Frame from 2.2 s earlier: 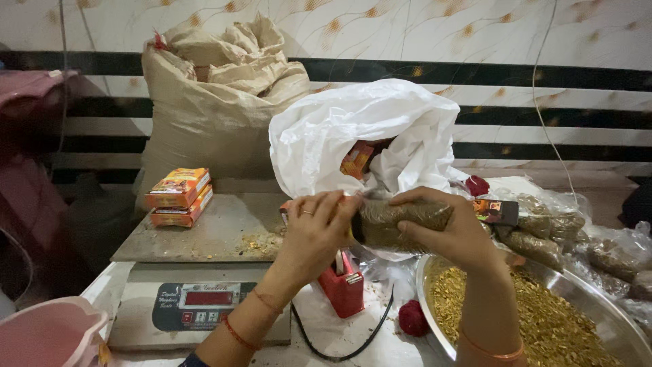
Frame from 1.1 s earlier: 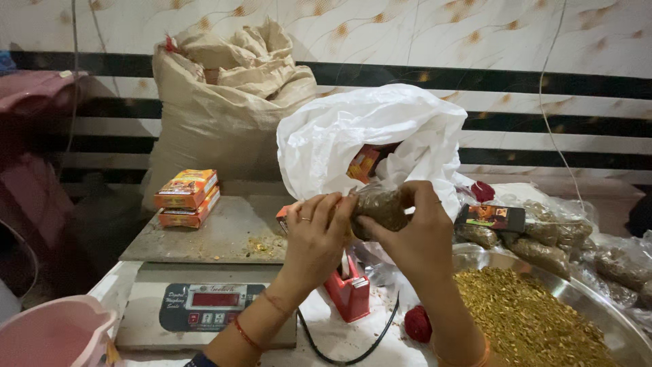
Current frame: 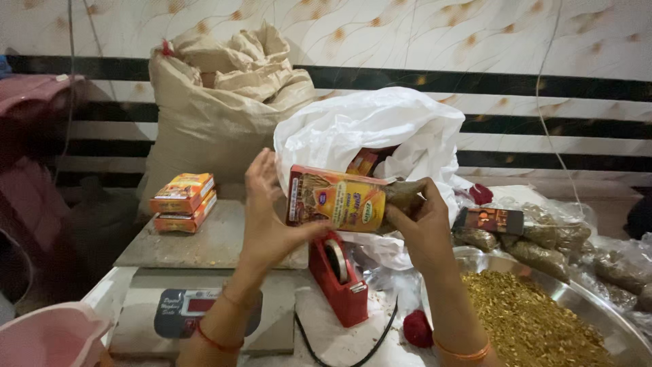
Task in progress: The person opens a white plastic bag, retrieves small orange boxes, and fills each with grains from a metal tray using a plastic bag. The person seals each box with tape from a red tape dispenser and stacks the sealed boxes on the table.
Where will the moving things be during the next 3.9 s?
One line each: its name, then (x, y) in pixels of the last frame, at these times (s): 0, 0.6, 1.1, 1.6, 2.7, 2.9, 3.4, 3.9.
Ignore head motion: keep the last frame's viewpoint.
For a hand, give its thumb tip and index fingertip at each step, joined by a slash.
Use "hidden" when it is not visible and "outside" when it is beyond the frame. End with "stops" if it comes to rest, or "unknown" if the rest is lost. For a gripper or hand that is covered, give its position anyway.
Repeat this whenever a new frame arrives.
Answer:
orange printed cardboard box: (336, 201) (321, 213) (329, 215) (330, 216) (329, 222) (319, 234) (334, 224) (335, 224)
clear plastic packet of grains: (401, 197) (376, 204) (383, 208) (377, 210) hidden hidden (341, 212) (342, 194)
left hand: (327, 223)/(275, 157) (318, 219)/(309, 195) (328, 227)/(321, 199) (331, 224)/(323, 201) (303, 236)/(321, 209) (320, 263)/(329, 232) (342, 244)/(328, 216) (340, 244)/(334, 203)
right hand: (382, 211)/(394, 194) (375, 226)/(382, 199) (389, 207)/(394, 190) (372, 216)/(386, 188) (353, 229)/(350, 206) (336, 243)/(332, 215) (341, 234)/(342, 215) (350, 219)/(372, 178)

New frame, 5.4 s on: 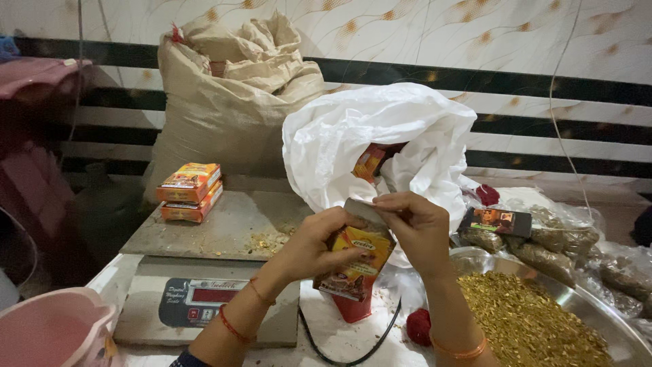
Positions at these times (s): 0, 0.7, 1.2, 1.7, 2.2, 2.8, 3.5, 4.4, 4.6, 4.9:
orange printed cardboard box: (354, 259) (359, 262) (339, 254) (333, 245) (331, 241) (330, 242) (327, 244) (323, 221) stops
left hand: (363, 255)/(360, 229) (361, 273)/(363, 245) (344, 251)/(345, 223) (340, 242)/(328, 204) (339, 233)/(332, 196) (335, 236)/(334, 193) (338, 234)/(327, 208) (327, 211)/(324, 189) stops
right hand: (381, 210)/(379, 201) (367, 219)/(365, 215) (384, 211)/(377, 189) (370, 222)/(358, 208) (374, 230)/(357, 209) (374, 226)/(356, 211) (356, 242)/(349, 215) (362, 279)/(362, 282) (364, 266)/(361, 271) (374, 299)/(378, 307)

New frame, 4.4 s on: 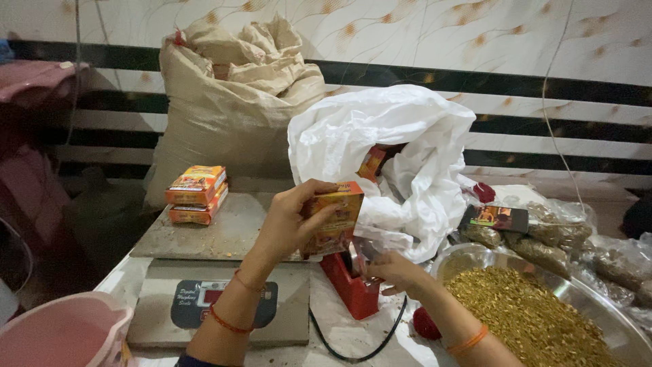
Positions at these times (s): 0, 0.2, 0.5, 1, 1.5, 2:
orange printed cardboard box: (332, 218) (332, 219) (335, 220) (341, 225) (340, 238) (344, 246)
left hand: (335, 208)/(332, 187) (336, 208)/(333, 188) (339, 209)/(336, 189) (342, 208)/(341, 190) (339, 202)/(343, 198) (343, 201)/(347, 200)
right hand: (364, 275)/(365, 278) (367, 262)/(364, 267) (377, 294)/(381, 301) (372, 308)/(375, 314) (398, 235)/(371, 225) (362, 217)/(358, 206)

